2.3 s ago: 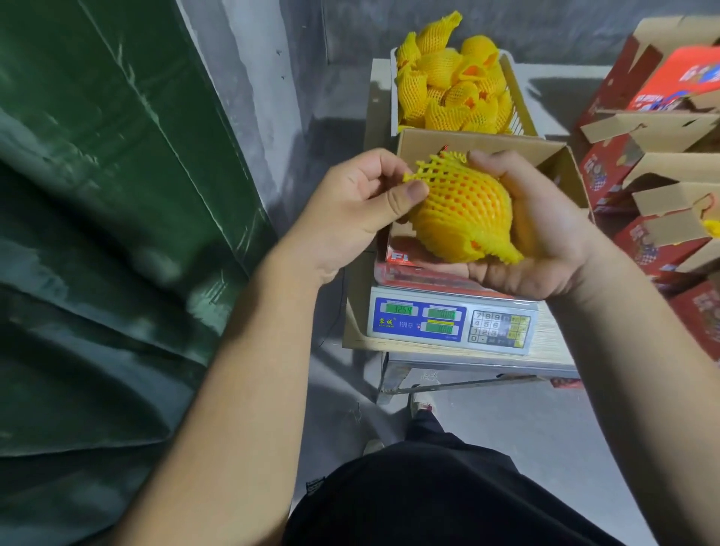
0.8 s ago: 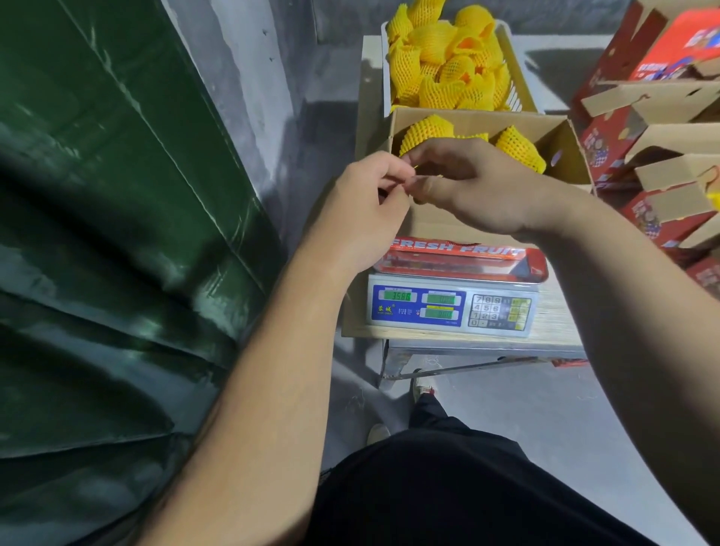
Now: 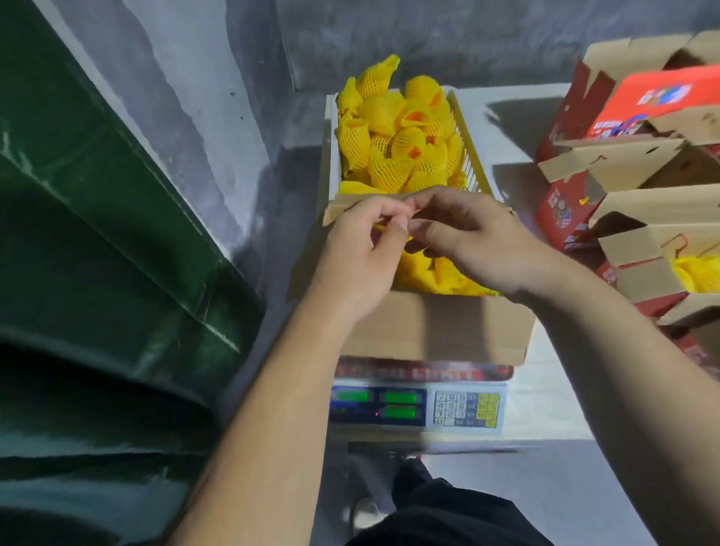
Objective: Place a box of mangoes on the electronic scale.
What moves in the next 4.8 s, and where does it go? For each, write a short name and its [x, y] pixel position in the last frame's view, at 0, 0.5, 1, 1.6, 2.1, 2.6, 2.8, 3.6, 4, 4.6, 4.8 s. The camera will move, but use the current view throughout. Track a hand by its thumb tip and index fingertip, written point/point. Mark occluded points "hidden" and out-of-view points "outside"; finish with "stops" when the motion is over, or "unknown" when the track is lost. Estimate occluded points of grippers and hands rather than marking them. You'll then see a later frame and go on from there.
fruit in yellow foam net: [353, 141] [353, 141] [353, 141] [370, 130] [405, 178] [364, 249] stops
fruit in yellow foam net: [408, 145] [408, 145] [408, 145] [421, 143] [410, 133] [405, 170] [360, 200] [360, 253] [415, 250] [394, 270] [394, 270]
left hand: [398, 217]/[411, 215] [420, 144]/[425, 143] [380, 141]/[356, 118] [391, 130]/[370, 106] [435, 172]/[407, 140] [380, 228]/[361, 195] [347, 261]/[343, 228] [309, 313]/[319, 275] [302, 324]/[318, 288] [284, 323]/[306, 296] [287, 324]/[307, 302]
right hand: [411, 225]/[400, 219] [417, 145]/[416, 133] [410, 172]/[410, 138] [414, 159]/[431, 129] [405, 149]/[417, 119] [399, 190]/[396, 151] [353, 229]/[348, 195] [332, 307]/[337, 238] [373, 279]/[404, 205] [351, 313]/[345, 262] [334, 332]/[323, 289]

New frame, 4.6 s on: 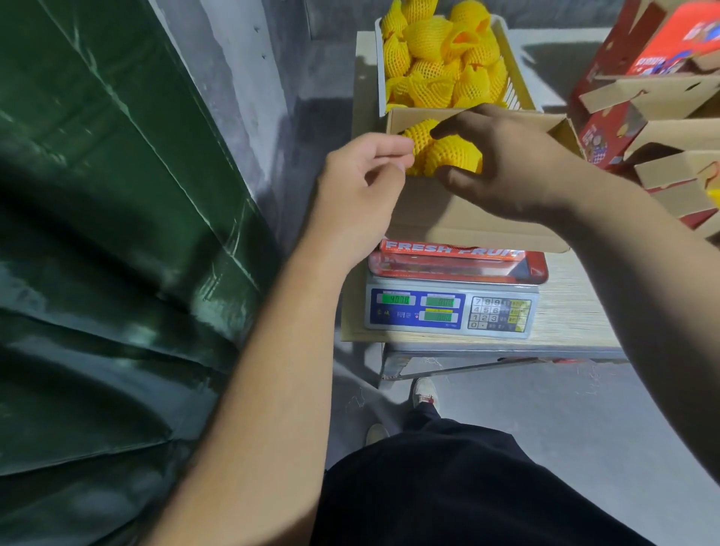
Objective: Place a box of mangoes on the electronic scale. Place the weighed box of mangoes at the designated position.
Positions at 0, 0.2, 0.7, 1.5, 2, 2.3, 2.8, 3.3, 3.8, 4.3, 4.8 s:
open red cardboard fruit box: [475, 186] [475, 186] [475, 186] [458, 193] [465, 191] [527, 181] outside outside outside outside outside
left hand: [391, 165]/[409, 144] [394, 165]/[413, 146] [415, 175]/[434, 156] [393, 168]/[403, 144] [393, 166]/[414, 164] [450, 119]/[473, 117] [666, 183]/outside outside outside outside outside
right hand: [440, 171]/[433, 129] [431, 178]/[419, 144] [448, 190]/[434, 157] [572, 178]/[555, 153] [583, 185]/[577, 184] [672, 191]/[661, 190] outside outside outside outside outside

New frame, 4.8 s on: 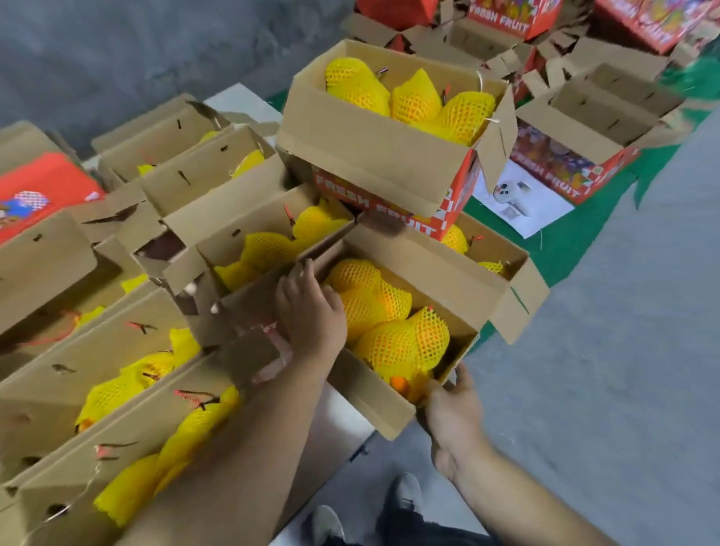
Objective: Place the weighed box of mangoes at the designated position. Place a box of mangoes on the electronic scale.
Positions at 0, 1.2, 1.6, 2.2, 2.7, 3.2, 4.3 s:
open red cardboard fruit box: [388, 326] [376, 316] [385, 312] stops
open red cardboard fruit box with cord handles: [158, 450] [158, 450] [158, 450] [157, 494] [182, 479] [246, 470] outside
left hand: [324, 288]/[308, 263] [361, 344]/[333, 332] [266, 429]/[282, 410] [80, 545]/[33, 522] [106, 540]/[83, 500] [126, 542]/[67, 518] outside
right hand: [421, 382]/[439, 349] [440, 355]/[462, 315] [400, 400]/[407, 349] [214, 479]/[237, 400] [268, 434]/[239, 376] [333, 411]/[305, 363] outside

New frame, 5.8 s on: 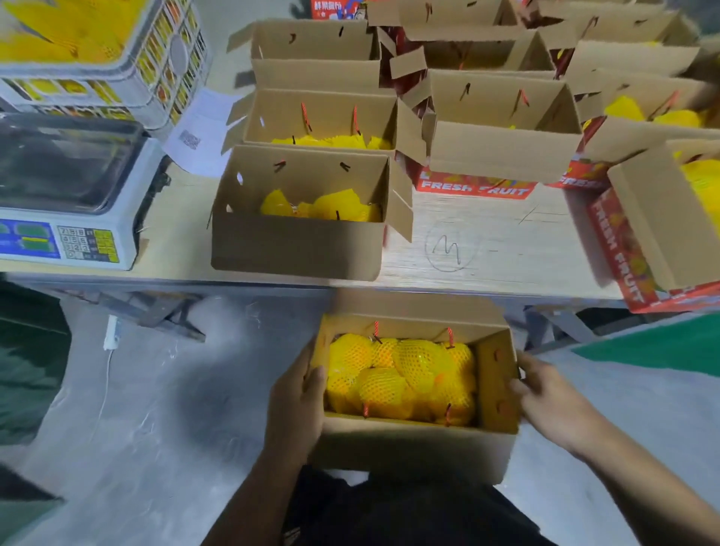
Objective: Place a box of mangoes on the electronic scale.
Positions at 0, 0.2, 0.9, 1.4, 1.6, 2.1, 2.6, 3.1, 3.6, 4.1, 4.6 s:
open red cardboard fruit box with cord handles: [414, 383] [359, 400] outside outside outside outside outside outside outside stops
left hand: [317, 364]/[321, 340] [259, 386]/[258, 360] outside outside outside outside outside outside outside outside outside
right hand: [500, 374]/[490, 349] [439, 392]/[431, 365] [1, 347]/outside outside [12, 73]/outside outside outside outside outside outside outside

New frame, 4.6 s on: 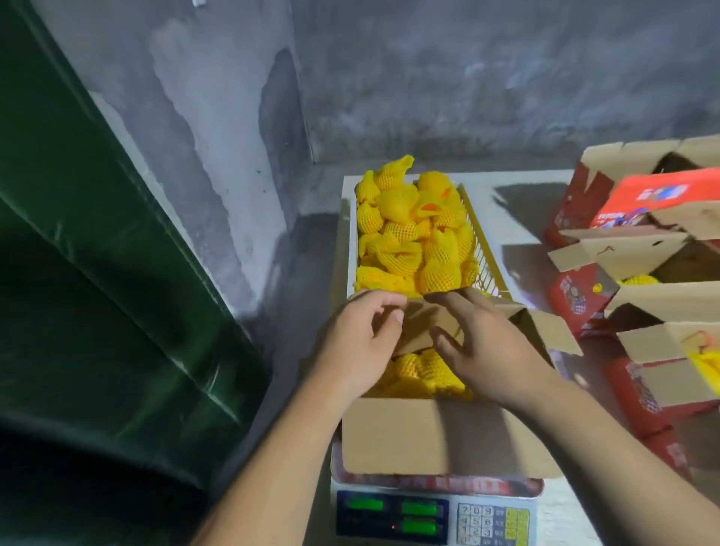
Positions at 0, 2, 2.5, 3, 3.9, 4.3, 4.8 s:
fruit in yellow foam net: hidden [403, 297] [404, 326] [434, 310] [428, 297] [413, 305] [410, 353]
fruit in yellow foam net: hidden [455, 323] [441, 379] [456, 362] [454, 355] [446, 348] [459, 350]
left hand: [397, 309]/[408, 299] [440, 268]/[401, 249] unknown
right hand: [434, 336]/[424, 300] [458, 278]/[442, 271] [425, 376]/[412, 337] [427, 358]/[441, 327] [426, 363]/[437, 303] [419, 359]/[439, 296] [443, 328]/[466, 290]

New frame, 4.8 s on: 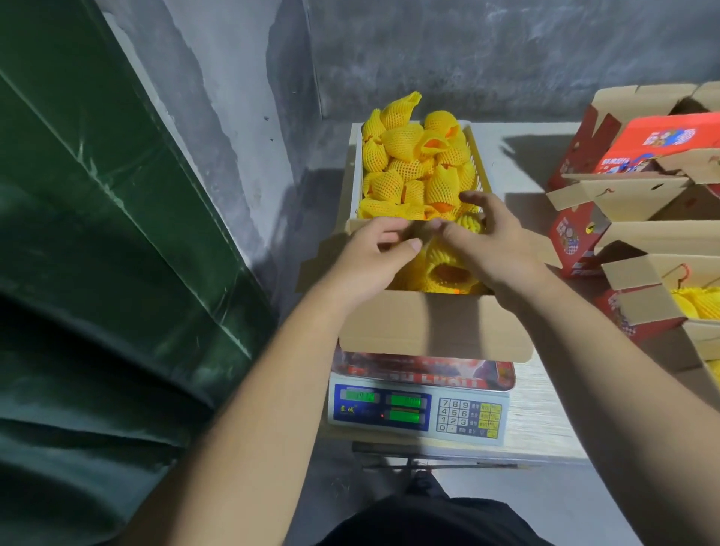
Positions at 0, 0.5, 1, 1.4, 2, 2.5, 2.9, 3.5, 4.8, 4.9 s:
fruit in yellow foam net: [450, 259] [417, 233] [436, 274] [436, 274] [436, 274] [436, 274] [436, 274] [436, 274] hidden hidden
fruit in yellow foam net: [442, 189] [442, 189] [442, 189] [442, 189] [442, 189] [442, 189] [442, 189] [448, 193] [420, 257] [408, 269]
left hand: [418, 234]/[405, 216] [391, 262]/[384, 232] [361, 269]/[359, 248] [361, 270]/[363, 251] [407, 214]/[413, 200] [416, 212]/[400, 193] [400, 223]/[371, 202] [386, 218]/[382, 193] [403, 292]/[404, 234] [389, 307]/[386, 250]
right hand: [433, 219]/[457, 192] [380, 235]/[406, 221] [384, 249]/[432, 195] [367, 280]/[362, 258] [421, 213]/[405, 202] [457, 212]/[451, 183] [459, 206]/[445, 185] [434, 214]/[446, 180] [406, 266]/[414, 230] [397, 289]/[407, 243]

